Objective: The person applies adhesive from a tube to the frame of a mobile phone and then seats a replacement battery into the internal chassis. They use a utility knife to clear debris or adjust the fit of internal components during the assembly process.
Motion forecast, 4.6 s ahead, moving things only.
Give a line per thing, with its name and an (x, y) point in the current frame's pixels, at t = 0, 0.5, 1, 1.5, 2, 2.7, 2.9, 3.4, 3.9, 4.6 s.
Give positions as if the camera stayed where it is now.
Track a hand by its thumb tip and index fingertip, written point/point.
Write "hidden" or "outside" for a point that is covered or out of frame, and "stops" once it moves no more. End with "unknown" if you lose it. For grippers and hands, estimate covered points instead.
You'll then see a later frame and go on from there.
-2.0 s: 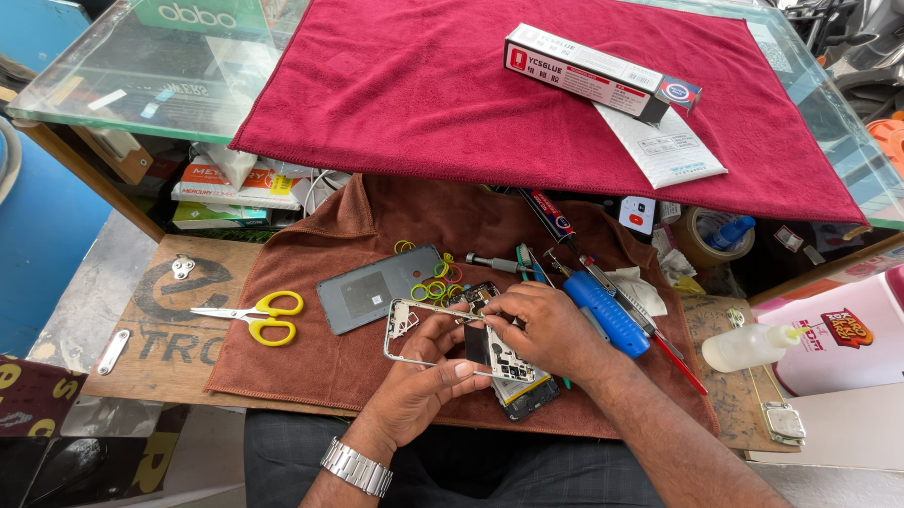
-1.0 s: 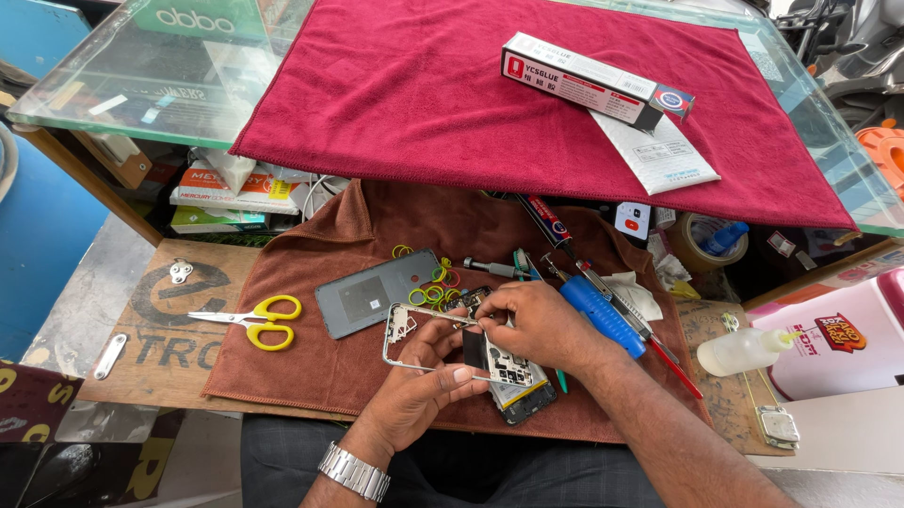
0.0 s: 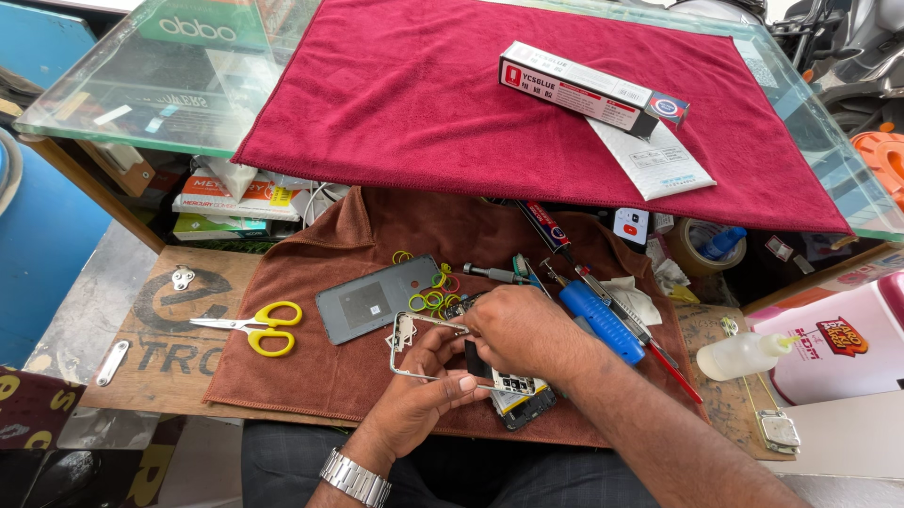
silver phone mid-frame: (460, 354) (457, 353) (457, 353) (457, 353) (457, 353) (459, 353) (460, 353) (459, 354) (451, 347) (343, 304)
phone screen assembly with battery: (514, 395) (514, 395) (514, 395) (514, 395) (514, 395) (514, 395) (514, 395) (514, 395) (514, 395) (492, 358)
left hand: (471, 378)/(469, 328) (465, 373)/(462, 320) (464, 373)/(462, 322) (465, 374)/(463, 321) (465, 375)/(464, 320) (467, 378)/(467, 320) (469, 378)/(469, 320) (465, 376)/(467, 322) (454, 363)/(459, 316) (322, 310)/(352, 271)
right hand: (483, 343)/(478, 333) (494, 320)/(496, 313) (494, 323)/(490, 318) (492, 332)/(493, 307) (487, 328)/(494, 293) (482, 332)/(493, 298) (481, 331)/(487, 302) (481, 333)/(486, 320) (505, 286)/(506, 286) (481, 378)/(507, 306)

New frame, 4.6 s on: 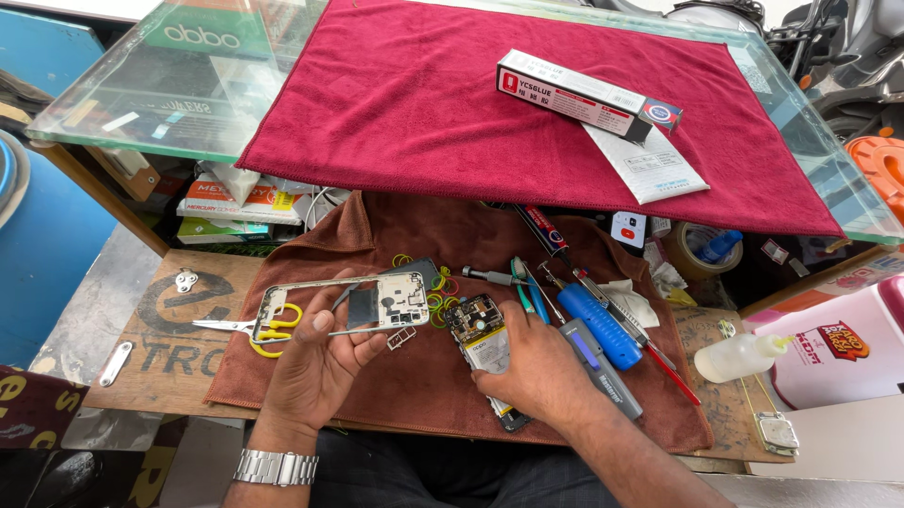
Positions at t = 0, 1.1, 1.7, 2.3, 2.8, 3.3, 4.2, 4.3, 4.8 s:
silver phone mid-frame: (343, 306) (364, 313) (364, 313) (432, 341) (450, 359) stops
phone screen assembly with battery: (490, 358) (520, 319) (504, 367) (529, 304) (462, 316) (456, 334) (447, 354) (447, 353) (458, 354)
left hand: (323, 312)/(353, 273) (347, 317)/(374, 281) (346, 318)/(373, 281) (425, 334)/(451, 313) (443, 337)/(461, 330) (442, 332)/(462, 334) (428, 322)/(465, 342) (423, 323)/(461, 335) (433, 328)/(455, 333)
right hand: (480, 380)/(506, 308) (529, 331)/(530, 284) (526, 363)/(501, 357) (544, 306)/(530, 289) (476, 318)/(470, 291) (458, 340)/(450, 314) (464, 347)/(445, 336) (495, 339)/(469, 327) (501, 403)/(491, 361)

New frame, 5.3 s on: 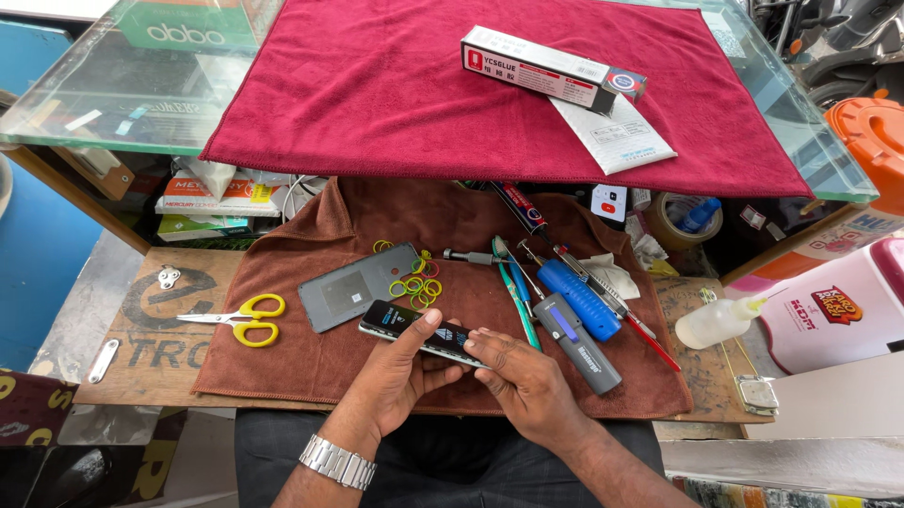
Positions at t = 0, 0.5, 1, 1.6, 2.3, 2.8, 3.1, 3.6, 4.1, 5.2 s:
silver phone mid-frame: (425, 346) (438, 359) (455, 348) (458, 350) (428, 353) (451, 352) (479, 345) (495, 335) (451, 345) (447, 344)
phone screen assembly with battery: (427, 333) (438, 348) (455, 340) (458, 339) (428, 344) (451, 343) (470, 329) (492, 327) (448, 334) (447, 334)
left hand: (434, 312)/(452, 327) (396, 346)/(414, 348) (464, 353)/(455, 333) (433, 358)/(427, 333) (427, 367)/(424, 333) (449, 363)/(448, 334) (452, 361)/(463, 333) (456, 337)/(465, 317) (468, 349)/(459, 332) (433, 352)/(424, 329)
right hand: (476, 374)/(465, 344) (498, 361)/(487, 345) (500, 345)/(490, 330) (483, 355)/(485, 341) (443, 357)/(446, 341) (462, 365)/(456, 334) (516, 336)/(491, 332) (553, 319)/(531, 318) (484, 347)/(481, 338) (465, 350)/(470, 334)

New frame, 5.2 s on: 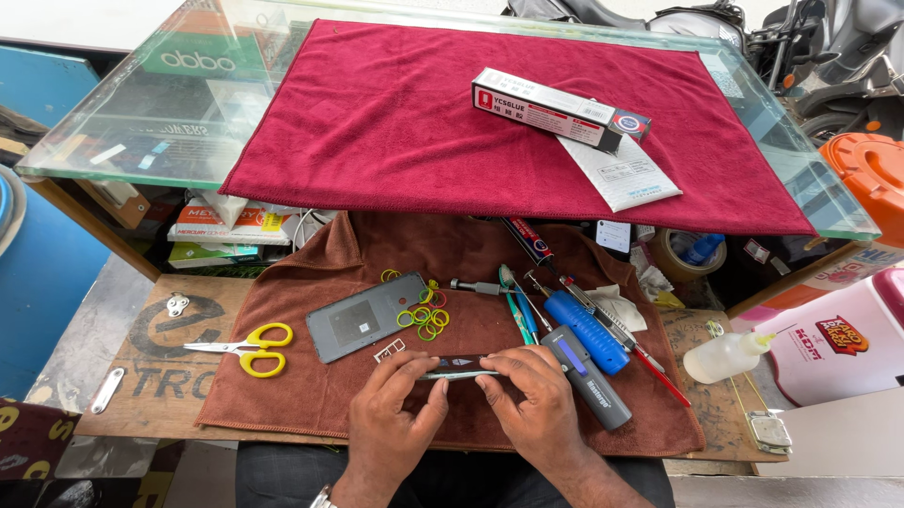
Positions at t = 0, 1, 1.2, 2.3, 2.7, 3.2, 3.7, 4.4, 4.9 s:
silver phone mid-frame: (459, 374) (448, 348) (442, 348) stops
phone screen assembly with battery: (459, 364) (444, 347) (438, 348) stops
silver utility knife: (599, 315) (599, 315) (599, 315) (599, 315) (599, 315) (599, 315) (593, 308) (586, 299) (604, 287)
left hand: (446, 383)/(436, 359) (440, 341)/(462, 323) (430, 340)/(459, 318) (424, 341)/(446, 324) (425, 340)/(450, 321) (427, 335)/(455, 314) (424, 337)/(449, 318) (424, 343)/(446, 316) (430, 344)/(444, 322)
right hand: (477, 380)/(482, 364) (603, 247)/(634, 211) (588, 233)/(640, 212) (538, 350)/(536, 336) (605, 247)/(645, 213) (598, 244)/(631, 214) (556, 267)/(555, 256) (587, 300)/(590, 292) (601, 287)/(600, 276)

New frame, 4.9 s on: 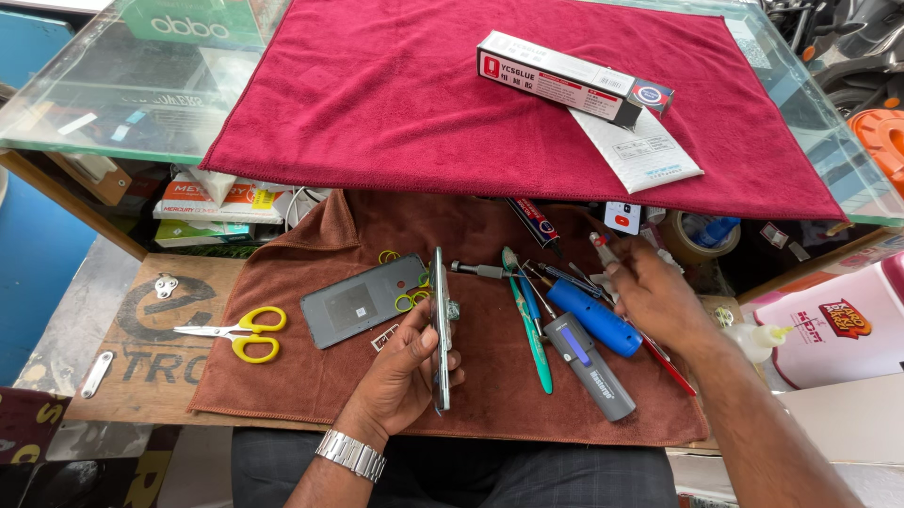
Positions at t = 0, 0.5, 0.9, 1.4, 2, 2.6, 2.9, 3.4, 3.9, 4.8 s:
silver utility knife: (614, 272) (517, 355) (497, 354) (506, 360) (506, 360) (510, 347) (531, 371) (521, 373) (610, 355) (544, 386)
left hand: (431, 332)/(446, 307) (433, 332)/(451, 305) (431, 330)/(448, 308) (433, 330)/(450, 307) (435, 332)/(452, 310) (441, 339)/(446, 305) (438, 339)/(435, 304) (440, 342)/(443, 328) (442, 335)/(440, 321) (441, 329)/(445, 314)
right hand: (611, 272)/(610, 261) (504, 312)/(497, 310) (507, 338)/(509, 331) (692, 216)/(692, 213) (695, 202)/(667, 196) (492, 360)/(497, 328) (525, 357)/(506, 328) (510, 353)/(493, 347) (553, 333)/(550, 328) (496, 358)/(498, 339)

